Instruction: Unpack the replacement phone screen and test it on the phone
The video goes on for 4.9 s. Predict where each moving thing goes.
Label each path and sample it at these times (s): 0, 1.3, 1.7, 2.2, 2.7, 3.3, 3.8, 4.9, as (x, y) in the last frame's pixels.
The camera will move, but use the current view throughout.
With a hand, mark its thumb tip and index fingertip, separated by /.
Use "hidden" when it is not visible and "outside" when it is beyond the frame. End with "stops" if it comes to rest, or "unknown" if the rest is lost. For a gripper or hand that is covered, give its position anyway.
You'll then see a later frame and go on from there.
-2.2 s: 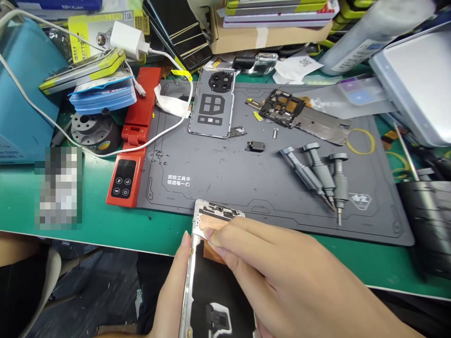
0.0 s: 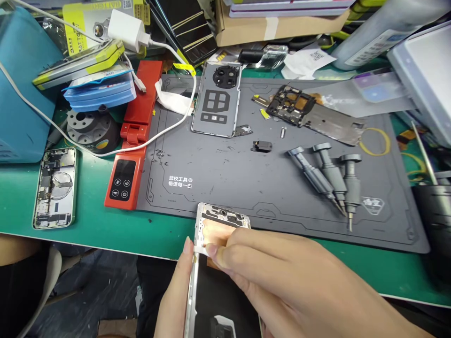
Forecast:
small white cleaning wipe: (207, 250) (207, 243) (207, 243) (206, 230) (207, 245) (207, 246) (208, 242) (207, 239)
right hand: (235, 261)/(232, 295) (237, 258)/(231, 288) (236, 251)/(239, 286) (233, 242)/(235, 274) (235, 255)/(232, 290) (232, 255)/(231, 288) (232, 250)/(234, 283) (234, 251)/(227, 279)

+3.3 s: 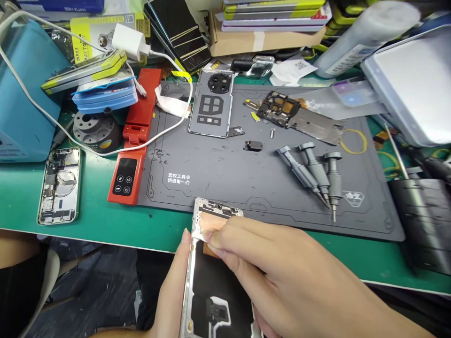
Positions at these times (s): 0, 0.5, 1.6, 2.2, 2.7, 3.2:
small white cleaning wipe: (204, 236) (205, 233) (204, 229) (204, 222) (203, 228) (204, 220)
left hand: (191, 245)/(199, 232) (186, 229)/(262, 268) (192, 227)/(254, 249) (191, 227)/(270, 265) (187, 231)/outside (185, 234)/outside
right hand: (227, 242)/(226, 273) (227, 238)/(229, 268) (229, 239)/(223, 265) (223, 228)/(229, 259) (226, 232)/(229, 261) (225, 226)/(234, 256)

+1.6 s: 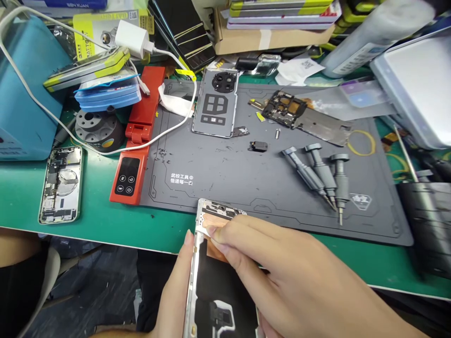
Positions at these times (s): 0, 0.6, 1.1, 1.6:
small white cleaning wipe: (208, 231) (207, 224) (206, 230) (207, 221)
left hand: (195, 228)/(259, 252) (194, 228)/(275, 269) (190, 232)/outside (187, 235)/outside
right hand: (233, 241)/(227, 268) (227, 230)/(233, 262) (230, 234)/(233, 264) (229, 228)/(239, 259)

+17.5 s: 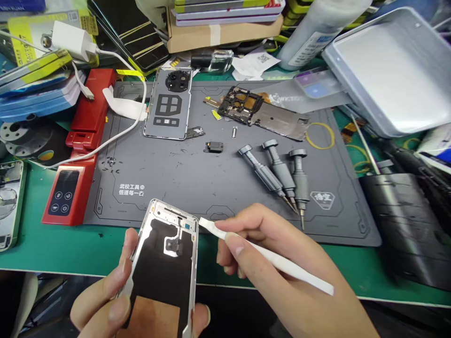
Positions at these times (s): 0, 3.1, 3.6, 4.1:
phone frame with copper foil: (162, 279) hidden (132, 280) (134, 282)
white plastic pry tool: (266, 255) (265, 278) (210, 268) (323, 266)
right hand: (228, 231)/(217, 241) (232, 243)/(209, 221) (228, 243)/(194, 222) (254, 203)/(271, 245)

